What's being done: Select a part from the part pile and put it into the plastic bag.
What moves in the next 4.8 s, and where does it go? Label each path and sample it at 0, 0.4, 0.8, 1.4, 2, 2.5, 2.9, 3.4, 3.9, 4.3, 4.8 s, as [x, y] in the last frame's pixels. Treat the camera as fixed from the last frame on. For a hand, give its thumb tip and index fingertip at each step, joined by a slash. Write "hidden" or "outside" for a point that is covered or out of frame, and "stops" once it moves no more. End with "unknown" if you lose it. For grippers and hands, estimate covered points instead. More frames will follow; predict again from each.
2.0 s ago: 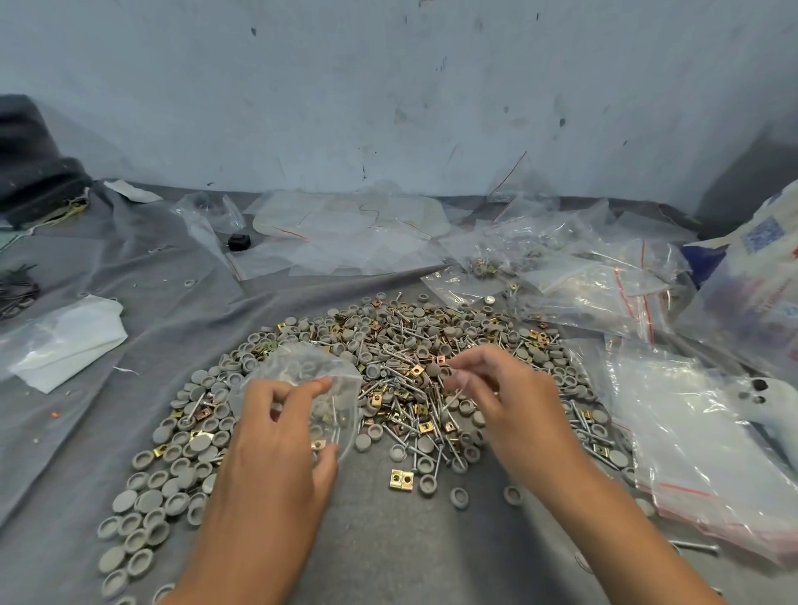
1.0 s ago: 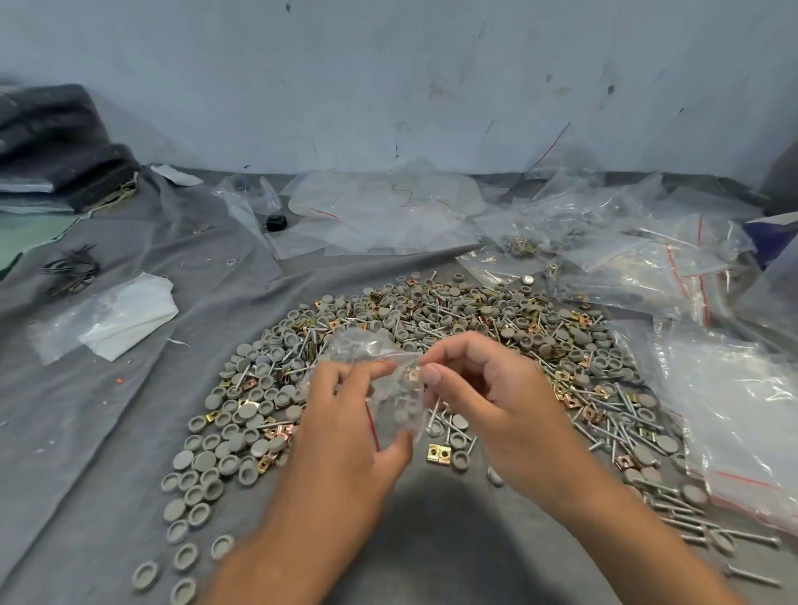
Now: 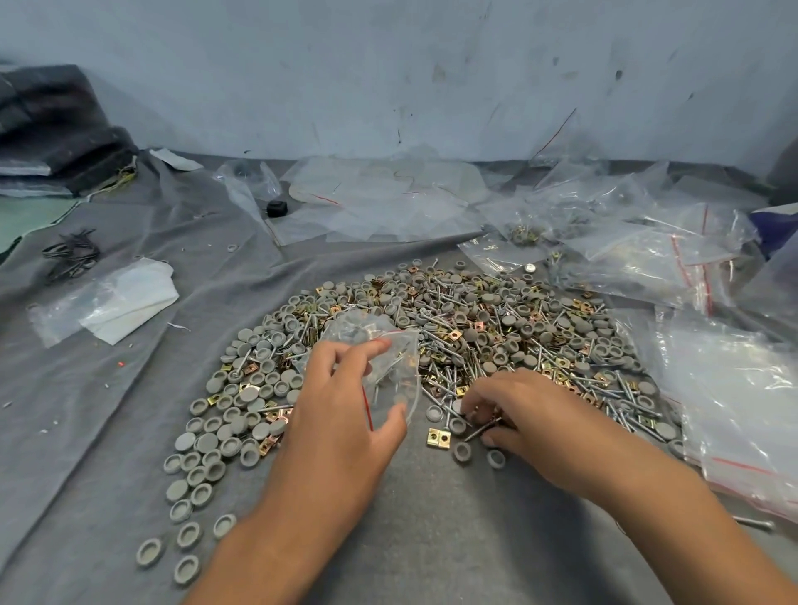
clear zip bag with red seal: [380, 364] [381, 364] [383, 367] [378, 371] [378, 370] [373, 369] [375, 369] [378, 375] [365, 358] [299, 321] [335, 338]
square brass clip nut: [444, 439] [444, 439] [444, 439] [444, 439] [444, 439] [444, 439] [444, 439] [444, 439] [442, 432] [440, 427] [438, 420]
long silver screw: [481, 429] [447, 421] [429, 362] hidden hidden hidden hidden hidden hidden hidden hidden
long silver screw: hidden hidden hidden [449, 416] [435, 390] [434, 400] [439, 375] [398, 368] hidden hidden hidden
left hand: [416, 405]/[399, 331] [412, 403]/[397, 335] [413, 406]/[399, 336] [411, 405]/[394, 333] [411, 404]/[394, 331] [408, 403]/[390, 330] [409, 403]/[391, 329] [413, 403]/[396, 334] [384, 385]/[369, 323] [318, 350]/[292, 291] [353, 365]/[331, 306]
right hand: [478, 427]/[461, 411] [441, 399]/[438, 393] [436, 365]/[431, 372] [451, 394]/[445, 383] [441, 384]/[444, 384] [438, 398]/[440, 382] [449, 372]/[445, 372] [412, 383]/[402, 347] [426, 445]/[423, 430] [426, 435]/[416, 422] [422, 433]/[414, 412]

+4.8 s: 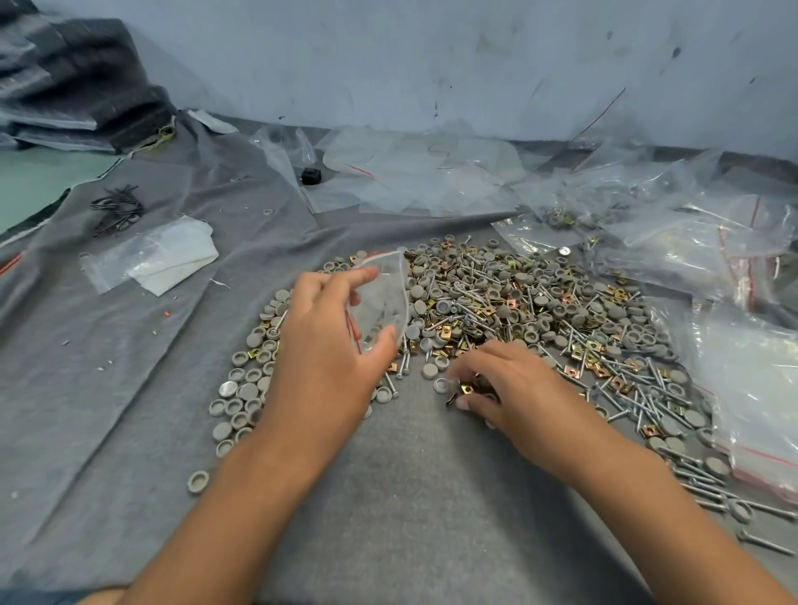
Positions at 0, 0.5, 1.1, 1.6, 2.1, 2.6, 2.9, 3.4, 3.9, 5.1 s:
clear zip bag with red seal: [378, 299] [410, 331] [402, 320] [412, 331] [416, 334] [424, 335] [416, 325] [416, 330] [427, 324] [427, 324]
square brass clip nut: [453, 399] [457, 394] [442, 322] hidden hidden hidden hidden hidden hidden hidden
square brass clip nut: [466, 389] [456, 369] [441, 341] hidden hidden hidden hidden hidden hidden hidden
square copper-colored clip nut: hidden hidden hidden [472, 362] [471, 341] [469, 317] [449, 328] [441, 332] hidden hidden
left hand: [393, 327]/[376, 268] [426, 362]/[421, 299] [457, 378]/[448, 299] [435, 368]/[422, 293] [444, 373]/[435, 298] [455, 373]/[446, 301] [460, 373]/[449, 299] [461, 373]/[451, 301] [456, 359]/[452, 323] [452, 361]/[449, 316]
right hand: [451, 399]/[445, 379] [457, 387]/[451, 387] [454, 341]/[455, 336] [481, 350]/[478, 336] [465, 366]/[461, 355] [465, 332]/[470, 312] [445, 352]/[460, 313] [447, 339]/[456, 318] [474, 316]/[494, 297] [522, 308]/[506, 297]

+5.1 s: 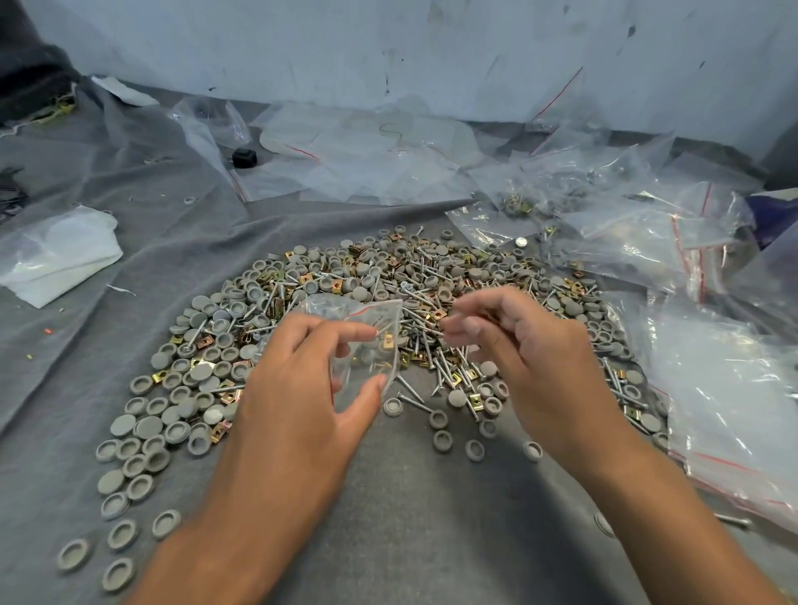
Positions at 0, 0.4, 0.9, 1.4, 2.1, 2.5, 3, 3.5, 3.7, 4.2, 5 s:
clear zip bag with red seal: [359, 343] [359, 343] [363, 346] [362, 346] [368, 353] [370, 352] [314, 295] [259, 288] [254, 291] [258, 294] [415, 379]
square brass clip nut: hidden hidden hidden [459, 358] [434, 319] hidden hidden hidden hidden hidden hidden
round gray plastic cap: [443, 440] [443, 440] [443, 440] [443, 440] [443, 440] [443, 440] [443, 440] [452, 440] [453, 431] [448, 403] [439, 342]
round gray plastic cap: [438, 419] [438, 419] [438, 419] [438, 419] [438, 419] [438, 419] [438, 419] [446, 423] [449, 425] [446, 404] [441, 359]
left hand: [390, 386]/[386, 333] [393, 387]/[388, 331] [395, 389]/[390, 334] [391, 392]/[387, 339] [402, 404]/[385, 335] [398, 387]/[388, 333] [341, 323]/[312, 265] [176, 246]/[180, 239] [156, 240]/[189, 229] [173, 240]/[213, 225] [449, 408]/[415, 357]
right hand: [470, 320]/[454, 306] [457, 376]/[447, 370] [447, 375]/[446, 377] [451, 357]/[451, 359] [431, 329]/[451, 316] [429, 341]/[412, 310] [440, 338]/[441, 315] [425, 455]/[441, 426] [428, 455]/[438, 427] [443, 417]/[438, 399] [442, 357]/[456, 350]

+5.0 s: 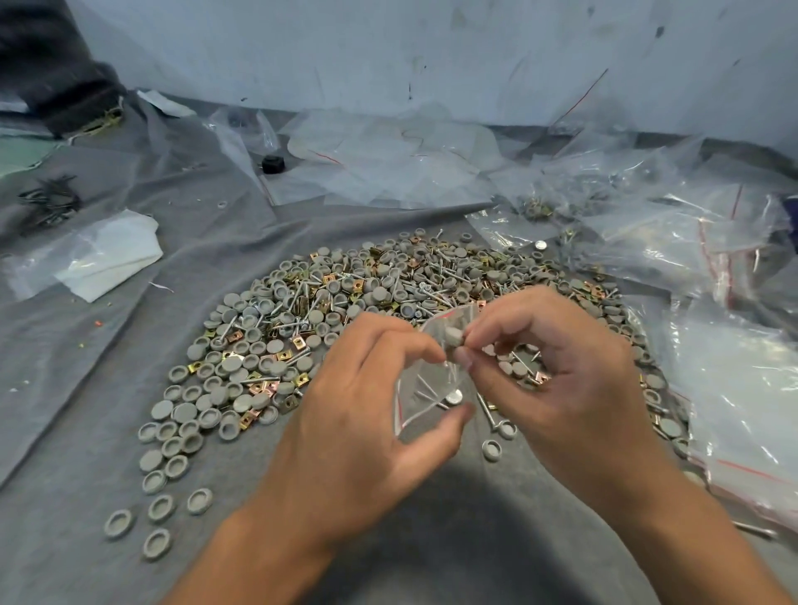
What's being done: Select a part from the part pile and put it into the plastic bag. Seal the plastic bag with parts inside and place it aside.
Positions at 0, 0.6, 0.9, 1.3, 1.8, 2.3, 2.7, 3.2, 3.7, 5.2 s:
clear zip bag with red seal: [430, 372] [401, 338] [401, 336] [412, 347] [421, 353] [402, 337] [387, 327] [397, 334] [420, 356] [424, 392]
round gray plastic cap: [491, 449] [489, 438] [512, 430] [511, 435] [476, 317] hidden hidden hidden hidden hidden
round gray plastic cap: [454, 397] [454, 397] [454, 397] [454, 397] [454, 397] [454, 397] [455, 364] [458, 310] hidden hidden
left hand: [462, 400]/[431, 351] [422, 362]/[398, 317] [425, 363]/[400, 316] [432, 373]/[411, 324] [447, 385]/[425, 327] [428, 367]/[403, 301] [414, 357]/[392, 292] [421, 363]/[401, 296] [440, 373]/[430, 304] [446, 391]/[404, 323]
right hand: [456, 351]/[470, 345] [466, 458]/[482, 425] [493, 453]/[503, 416] [506, 435]/[507, 436] [464, 329]/[473, 298] [460, 374]/[462, 361] [411, 404]/[415, 394] [460, 317]/[462, 307] [477, 317]/[461, 283] [481, 331]/[467, 340]

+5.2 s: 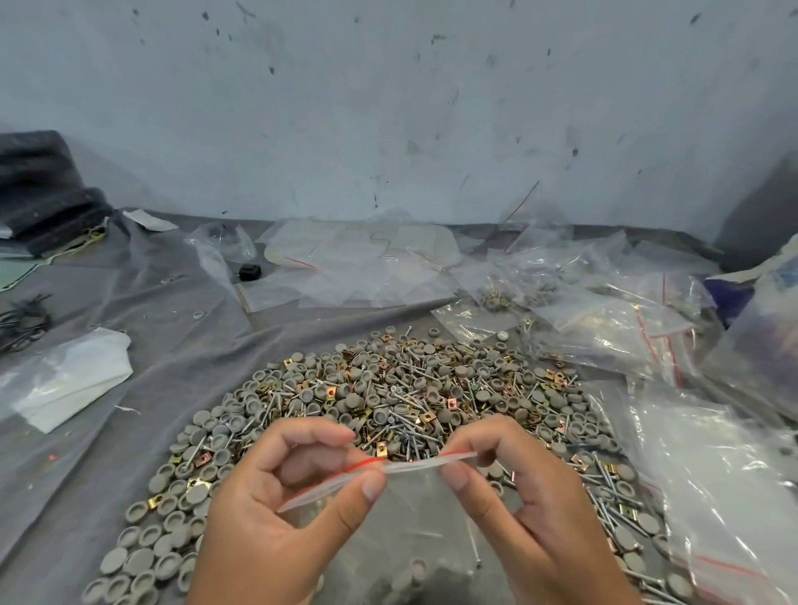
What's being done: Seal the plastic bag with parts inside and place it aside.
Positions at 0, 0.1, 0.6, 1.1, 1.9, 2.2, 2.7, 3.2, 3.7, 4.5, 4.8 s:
clear zip bag with red seal: [393, 530] [398, 529] [408, 553] [404, 562] [413, 542] [412, 546] [409, 543] [413, 533] [416, 550] [416, 551] [479, 376]
left hand: [415, 525]/[371, 457] [405, 501]/[367, 457] [415, 510]/[364, 443] [415, 523]/[360, 457] [397, 524]/[335, 452] [395, 513]/[335, 453] [390, 522]/[322, 465] [385, 510]/[363, 425] [402, 526]/[343, 455] [343, 479]/[332, 422] [243, 399]/[260, 392]
right hand: [443, 461]/[433, 465] [445, 461]/[435, 466] [432, 475]/[422, 476] [426, 481]/[422, 485] [451, 474]/[445, 460] [434, 474]/[450, 442] [455, 477]/[465, 420] [494, 471]/[498, 414] [450, 499]/[473, 443] [447, 482]/[446, 451] [501, 285]/[497, 264]

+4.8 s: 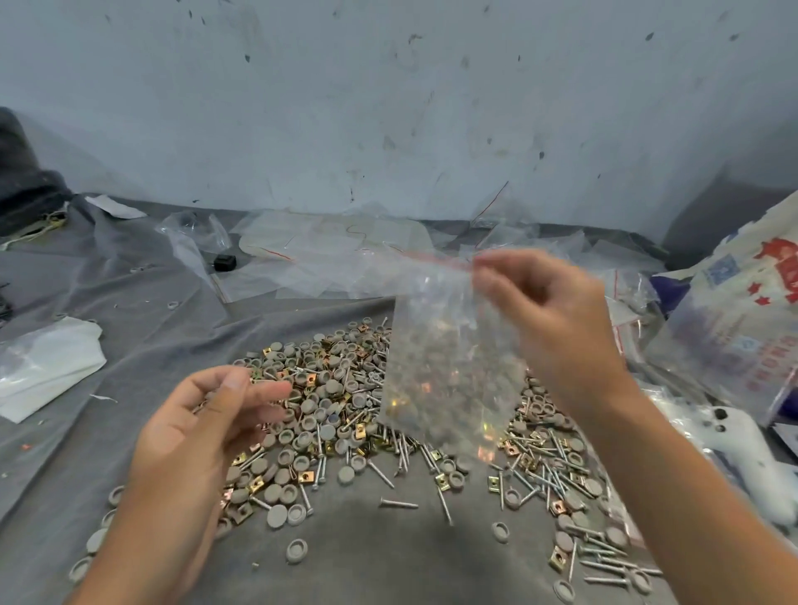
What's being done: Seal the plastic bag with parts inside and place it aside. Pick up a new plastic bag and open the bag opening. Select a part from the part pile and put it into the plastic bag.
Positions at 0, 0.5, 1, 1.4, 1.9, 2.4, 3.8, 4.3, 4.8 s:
clear zip bag with red seal: [451, 355] [562, 310] stops
clear zip bag with red seal: [667, 418] [667, 418] [701, 498] outside [346, 463] [356, 464] [305, 431] [296, 448] [300, 437]
left hand: [236, 380]/[249, 375] [240, 379]/[258, 376] [294, 400]/[314, 393] [428, 515]/[430, 435] [327, 414]/[297, 400] [396, 496]/[375, 481] [284, 488]/[321, 414] [337, 462]/[335, 436] [336, 461]/[338, 429]
right hand: [472, 277]/[468, 259] [598, 332]/[605, 325] [668, 458]/[657, 453] [446, 498]/[451, 494] [417, 466]/[407, 437] [376, 479]/[403, 464] [389, 438]/[394, 419] [371, 427]/[394, 407] [383, 425]/[386, 408]

